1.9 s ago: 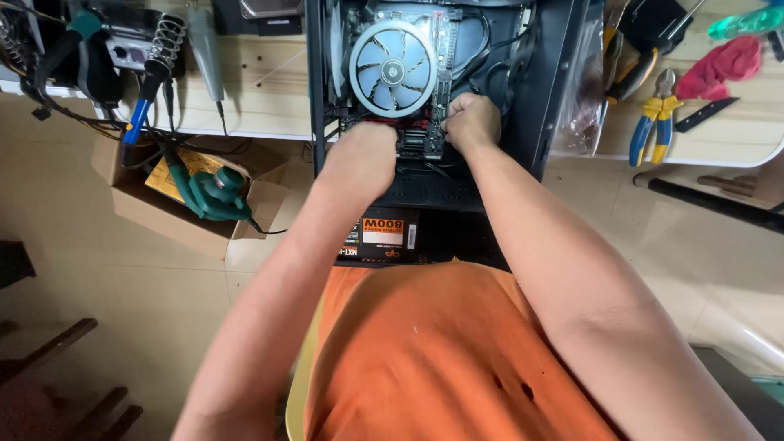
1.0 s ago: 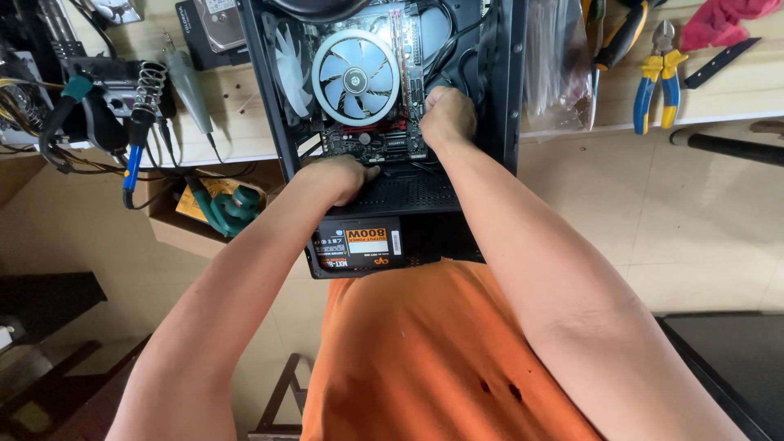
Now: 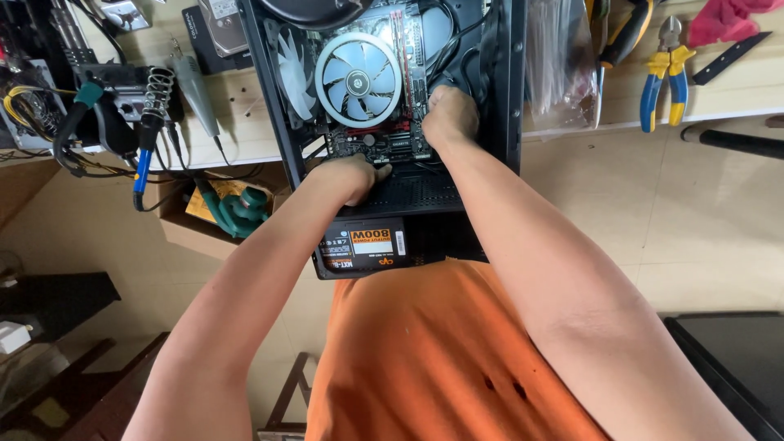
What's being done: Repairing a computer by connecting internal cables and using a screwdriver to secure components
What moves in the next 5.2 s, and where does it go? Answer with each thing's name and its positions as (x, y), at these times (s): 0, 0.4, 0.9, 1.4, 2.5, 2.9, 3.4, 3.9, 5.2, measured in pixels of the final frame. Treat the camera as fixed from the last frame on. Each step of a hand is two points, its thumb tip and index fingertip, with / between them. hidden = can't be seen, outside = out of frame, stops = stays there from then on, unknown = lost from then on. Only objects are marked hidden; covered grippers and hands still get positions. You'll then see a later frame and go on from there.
left hand: (336, 202)/(380, 173) (355, 196)/(382, 170) (348, 197)/(358, 182) (345, 195)/(351, 185) (361, 180)/(354, 182) (358, 175)/(354, 171) (367, 181)/(366, 184) (411, 174)/(423, 153) (409, 172)/(425, 150)
right hand: (442, 117)/(425, 123) (435, 118)/(424, 120) (433, 123)/(424, 122) (434, 122)/(424, 120) (437, 123)/(427, 128) (439, 122)/(427, 125) (441, 119)/(426, 122) (437, 98)/(427, 94) (437, 104)/(442, 104)

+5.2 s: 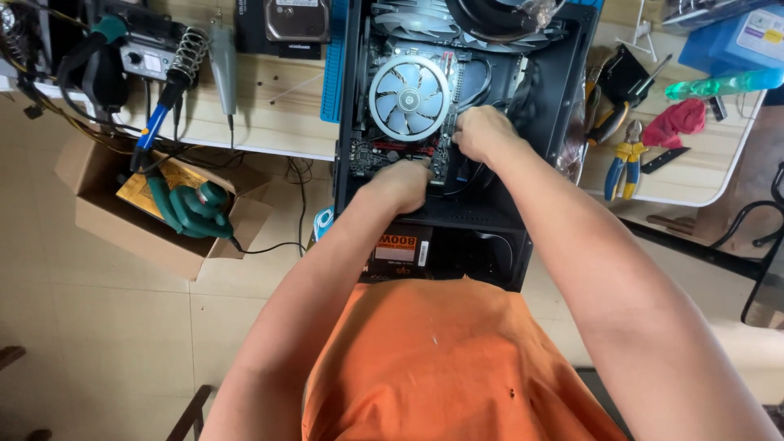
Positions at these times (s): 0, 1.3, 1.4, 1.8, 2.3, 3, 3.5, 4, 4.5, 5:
black cable with black connector: hidden (461, 142) (453, 141) (467, 126) (460, 147) (450, 153) (448, 152) (446, 154) (451, 153) (444, 157)
left hand: (418, 192)/(431, 176) (426, 164)/(436, 157) (438, 152)/(449, 146) (459, 133)/(463, 124) (452, 141)/(462, 140) (431, 146)/(441, 148) (428, 151)/(436, 152) (430, 149)/(434, 150) (443, 146)/(447, 147) (434, 155)/(439, 159)
right hand: (455, 138)/(456, 139) (469, 99)/(472, 124) (487, 101)/(471, 117) (478, 131)/(468, 124) (471, 151)/(465, 144) (470, 160)/(466, 140) (466, 161)/(460, 144) (453, 163)/(454, 150) (464, 167)/(457, 153) (450, 166)/(451, 162)

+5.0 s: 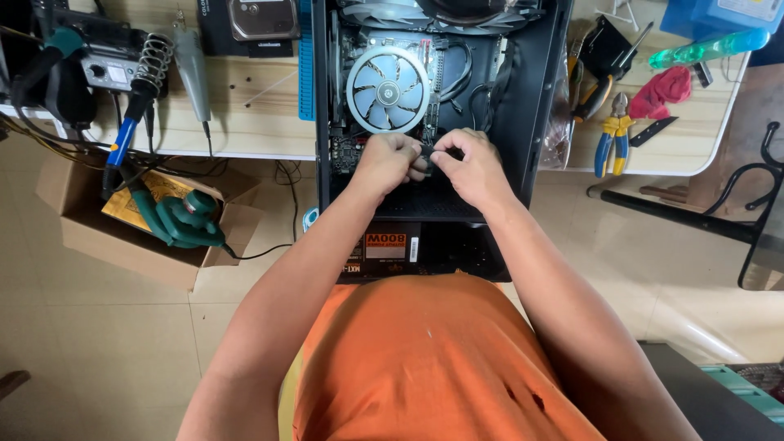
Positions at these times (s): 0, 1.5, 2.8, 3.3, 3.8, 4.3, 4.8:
black cable with black connector: (429, 148) (428, 114) (432, 122) (437, 124) (434, 123) (433, 124) (444, 140)
left hand: (418, 147)/(424, 150) (400, 112)/(407, 110) (408, 114)/(419, 112) (409, 117)/(421, 116) (411, 116)/(421, 116) (409, 114)/(420, 113) (433, 139)/(440, 145)
right hand: (435, 156)/(437, 152) (460, 125)/(472, 114) (469, 119)/(462, 117) (462, 109)/(454, 102) (455, 114)/(445, 104) (448, 116)/(440, 114) (453, 142)/(449, 133)

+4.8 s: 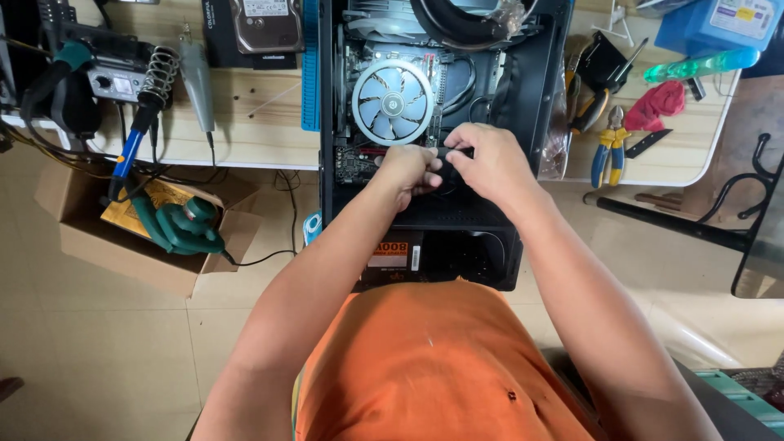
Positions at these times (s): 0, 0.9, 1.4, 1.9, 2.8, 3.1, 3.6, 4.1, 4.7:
black cable with black connector: (442, 152) (436, 131) hidden hidden (454, 128) (453, 126) (447, 133) (443, 133) (442, 129)
left hand: (432, 150)/(439, 156) (380, 137)/(389, 100) (388, 113)/(385, 78) (378, 114)/(371, 99) (451, 175)/(452, 158) (461, 160)/(454, 148) (453, 152)/(445, 146) (451, 156)/(434, 138) (459, 166)/(434, 133)
right hand: (452, 155)/(447, 146) (434, 133)/(439, 130) (435, 133)/(447, 135) (433, 137)/(441, 129) (471, 121)/(465, 123) (452, 113)/(448, 113) (453, 133)/(458, 132) (447, 135)/(452, 133) (447, 126)/(455, 125)

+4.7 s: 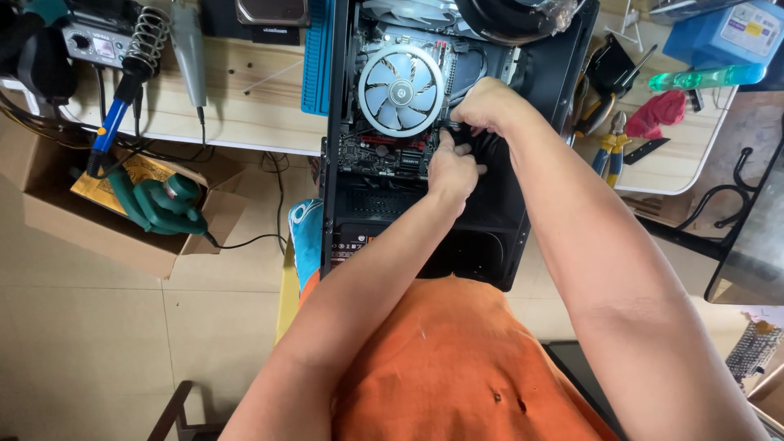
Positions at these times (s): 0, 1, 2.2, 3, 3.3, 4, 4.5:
black cable with blue connector: hidden hidden hidden (444, 177) (451, 165) (448, 144) (448, 140)
left hand: (465, 165)/(440, 128) (471, 164)/(439, 126) (463, 174)/(468, 171) (425, 142)/(431, 139) (457, 184)/(449, 163) (447, 143)/(447, 142) (440, 144)/(442, 142)
right hand: (455, 122)/(464, 121) (449, 122)/(459, 122) (448, 111)/(450, 118) (452, 157)/(459, 151) (459, 150)/(461, 143) (461, 143)/(458, 132) (462, 142)/(464, 135)

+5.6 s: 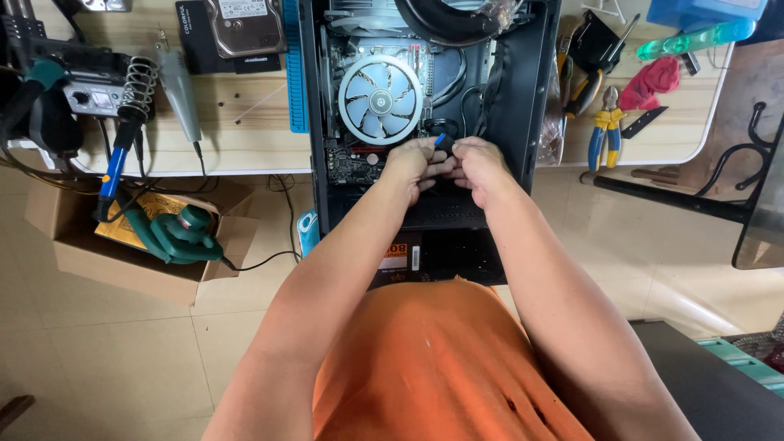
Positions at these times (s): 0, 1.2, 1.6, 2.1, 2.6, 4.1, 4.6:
left hand: (432, 149)/(440, 139) (436, 148)/(436, 145) (425, 143)/(432, 155) (445, 191)/(438, 198) (445, 212)/(433, 213) (457, 220)/(437, 214) (458, 220)/(438, 213)
right hand: (453, 145)/(448, 143) (452, 148)/(445, 139) (446, 147)/(442, 143) (442, 142)/(447, 145) (439, 143)/(447, 147) (446, 164)/(455, 149) (430, 150)/(434, 140)

